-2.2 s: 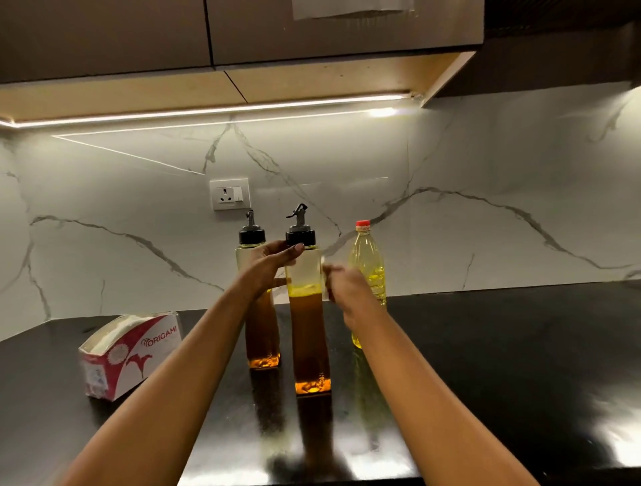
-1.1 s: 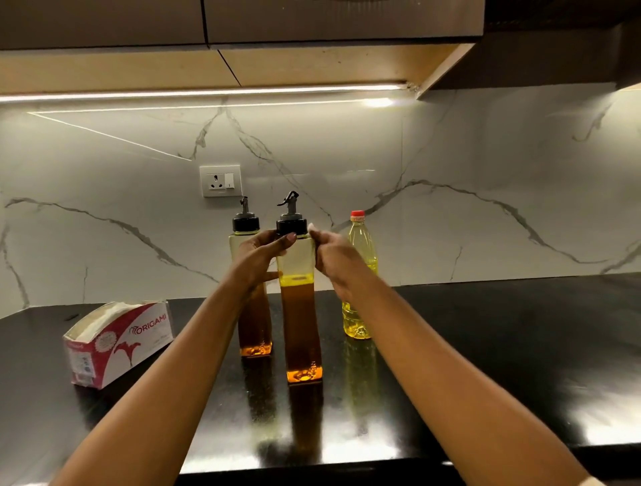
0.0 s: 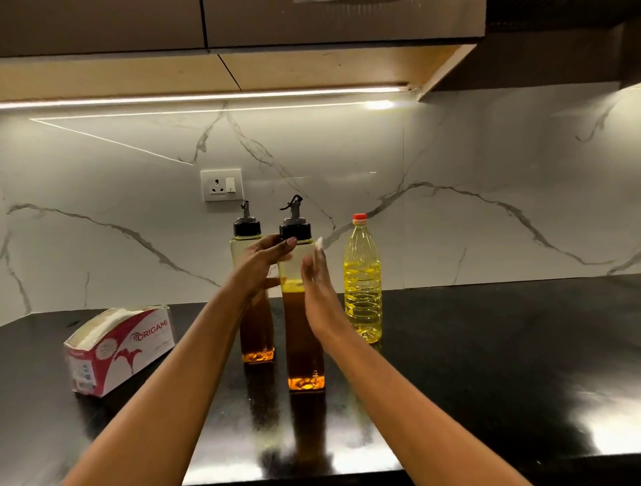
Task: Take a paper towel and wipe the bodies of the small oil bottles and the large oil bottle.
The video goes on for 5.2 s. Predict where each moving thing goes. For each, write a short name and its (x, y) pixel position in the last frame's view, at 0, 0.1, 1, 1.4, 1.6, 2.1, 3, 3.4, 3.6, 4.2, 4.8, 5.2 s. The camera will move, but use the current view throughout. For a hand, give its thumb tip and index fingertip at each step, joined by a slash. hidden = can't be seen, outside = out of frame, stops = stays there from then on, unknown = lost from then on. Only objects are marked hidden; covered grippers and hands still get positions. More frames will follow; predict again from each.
folded paper towel: (319, 245) (320, 294) (319, 345) (318, 365) hidden hidden (315, 365) (319, 353) (313, 366) (315, 376) (314, 370) (307, 308)
left hand: (295, 238)/(295, 237) (293, 239)/(294, 237) (302, 233)/(286, 223) (299, 241)/(291, 236) (293, 240)/(291, 230) (295, 237)/(287, 228) (293, 233)/(276, 228) (276, 233)/(273, 220) (298, 241)/(286, 232) (294, 245)/(289, 233) (286, 246)/(282, 235) (285, 244)/(285, 234)
right hand: (307, 254)/(320, 239) (305, 307)/(322, 289) (319, 281)/(316, 283) (328, 326)/(302, 349) (328, 241)/(295, 254) (327, 254)/(291, 279) (321, 320)/(290, 345) (329, 315)/(303, 341) (324, 320)/(303, 339) (322, 317)/(299, 355) (322, 312)/(299, 351) (319, 255)/(288, 287)

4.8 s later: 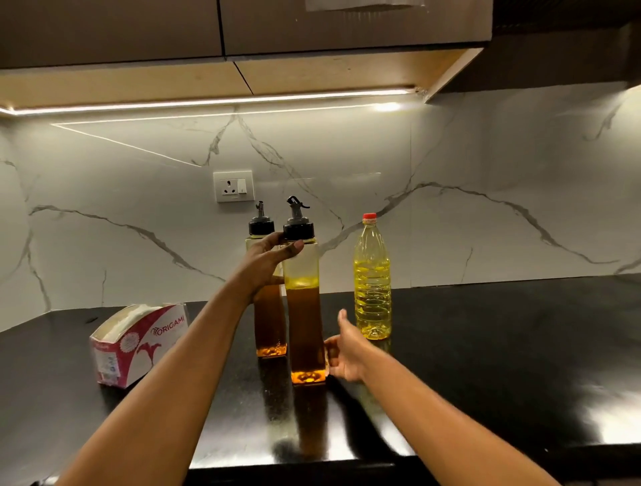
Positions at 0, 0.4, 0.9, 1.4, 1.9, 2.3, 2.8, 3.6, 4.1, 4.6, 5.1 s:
folded paper towel: (327, 363) (321, 304) (320, 243) (329, 350) (330, 357) (323, 261) (321, 247) (325, 314) (322, 260) (327, 366) (325, 257)
left hand: (301, 244)/(296, 233) (300, 242)/(299, 232) (300, 243)/(298, 232) (288, 239)/(288, 228) (310, 244)/(299, 236) (307, 247)/(300, 236) (307, 246)/(299, 235) (311, 245)/(303, 234) (305, 246)/(299, 234) (294, 261)/(278, 241) (311, 278)/(298, 263)
right hand: (335, 307)/(313, 344) (332, 252)/(301, 283) (325, 225)/(311, 241) (328, 351)/(320, 338) (334, 361)/(320, 351) (343, 222)/(307, 246) (340, 202)/(313, 229) (331, 262)/(309, 284) (334, 209)/(311, 238) (332, 329)/(318, 346) (324, 255)/(308, 244)

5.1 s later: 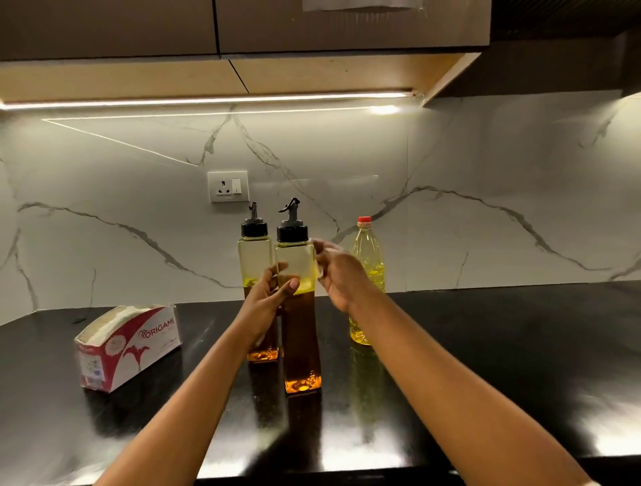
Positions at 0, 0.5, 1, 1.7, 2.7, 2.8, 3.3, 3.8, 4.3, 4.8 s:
folded paper towel: (319, 261) (327, 351) (304, 219) (306, 217) (302, 220) (302, 218) (301, 223) (299, 222) (296, 221) (291, 219)
left hand: (303, 282)/(291, 266) (302, 281)/(288, 260) (301, 267)/(293, 256) (304, 267)/(297, 257) (292, 271)/(288, 252) (301, 275)/(279, 246) (303, 288)/(292, 268) (297, 291)/(289, 264) (285, 287)/(293, 267) (298, 288)/(278, 260)
right hand: (317, 258)/(301, 247) (330, 348)/(325, 343) (311, 233)/(308, 218) (315, 231)/(312, 215) (312, 233)/(305, 217) (311, 232)/(307, 217) (307, 230)/(301, 214) (307, 233)/(304, 216) (305, 236)/(304, 215) (301, 235)/(298, 216)

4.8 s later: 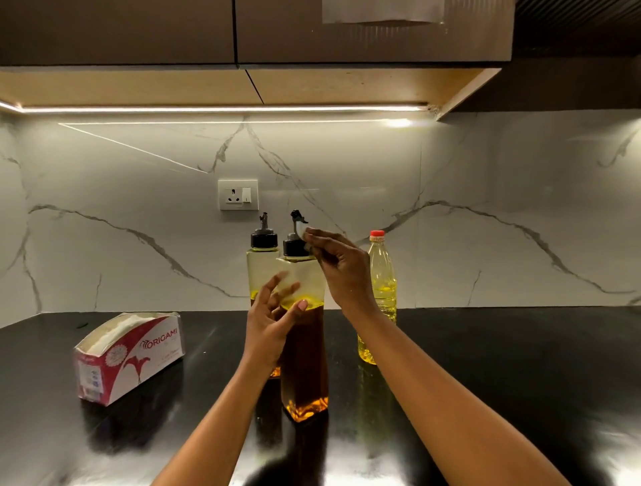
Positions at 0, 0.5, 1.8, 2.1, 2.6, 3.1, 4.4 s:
square oil dispenser with black spout: (302, 331) (305, 329) (304, 327) (308, 326) (311, 327) (314, 328) (321, 326)
folded paper towel: (303, 231) (311, 234) (312, 232) (314, 231) (308, 229) (320, 228) (330, 235)
left hand: (309, 305)/(288, 274) (305, 304)/(294, 280) (323, 322)/(298, 283) (321, 325)/(305, 296) (317, 323)/(307, 293) (313, 323)/(314, 303) (324, 328)/(314, 305)
right hand: (313, 249)/(310, 229) (316, 250)/(316, 228) (321, 244)/(316, 225) (320, 246)/(320, 229) (316, 243)/(314, 226) (328, 245)/(326, 230) (338, 242)/(329, 232)

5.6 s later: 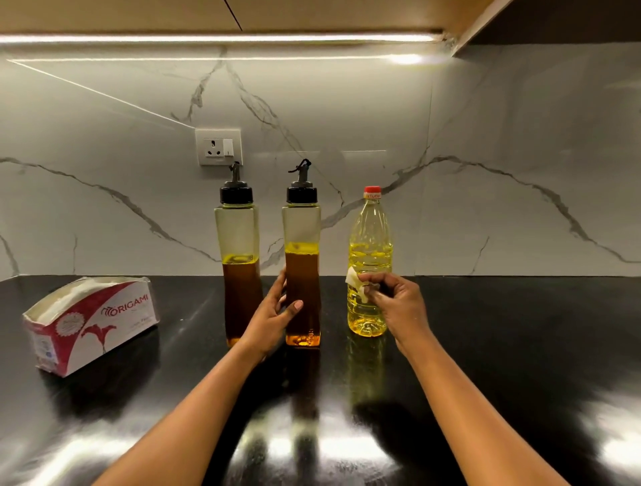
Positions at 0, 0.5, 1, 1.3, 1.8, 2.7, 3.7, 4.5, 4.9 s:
large plastic oil bottle with red cap: (370, 262) (370, 262) (371, 270) (347, 292) (330, 297) (334, 300) (327, 301) (323, 302) (321, 303)
folded paper towel: (356, 282) (409, 267) (417, 271) (383, 269) (354, 244) (354, 332) (346, 356) (350, 358) (346, 226)
left hand: (302, 303)/(285, 265) (371, 233)/(361, 189) (385, 198)/(379, 186) (355, 208)/(358, 188) (334, 209)/(335, 181) (338, 212)/(349, 185) (335, 207)/(346, 184) (326, 205)/(342, 184) (322, 205)/(339, 186)
right hand: (361, 289)/(361, 274) (414, 275)/(416, 262) (420, 275)/(424, 261) (388, 272)/(387, 261) (353, 251)/(348, 231) (360, 334)/(347, 338) (296, 382)/(328, 351) (353, 352)/(339, 359) (345, 226)/(326, 217)

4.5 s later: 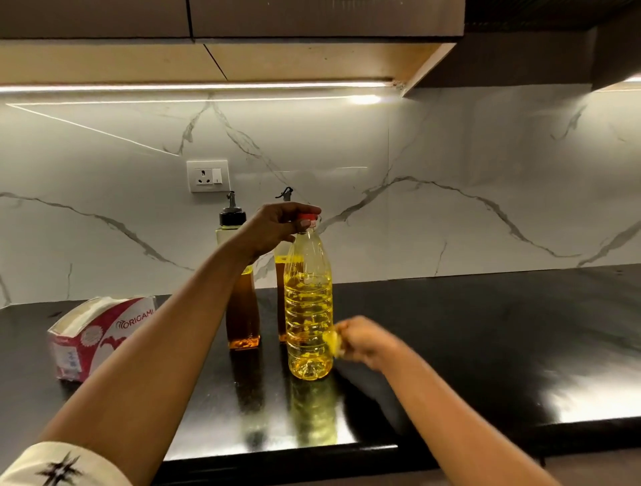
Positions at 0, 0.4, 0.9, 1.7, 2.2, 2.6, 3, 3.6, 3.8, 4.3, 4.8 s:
large plastic oil bottle with red cap: (309, 299) (307, 300) (303, 300) (292, 300) stops
folded paper towel: (333, 342) (322, 238) (320, 325) (298, 240) (310, 272) (308, 331) (310, 330) (298, 234) (315, 311) (302, 245) (305, 252)
left hand: (307, 223)/(318, 207) (304, 223)/(316, 208) (295, 227)/(312, 214) (286, 225)/(294, 212) (285, 224)/(295, 207) (282, 225)/(294, 214) (282, 220)/(289, 211) (288, 226)/(293, 208) stops
right hand: (335, 337)/(324, 343) (322, 238)/(307, 232) (291, 354)/(295, 324) (290, 249)/(295, 228) (302, 273)/(294, 268) (294, 350)/(287, 332) (272, 348)/(305, 322) (301, 223)/(286, 236) (320, 273)/(296, 306) (317, 201)/(286, 239) (325, 208)/(288, 245)

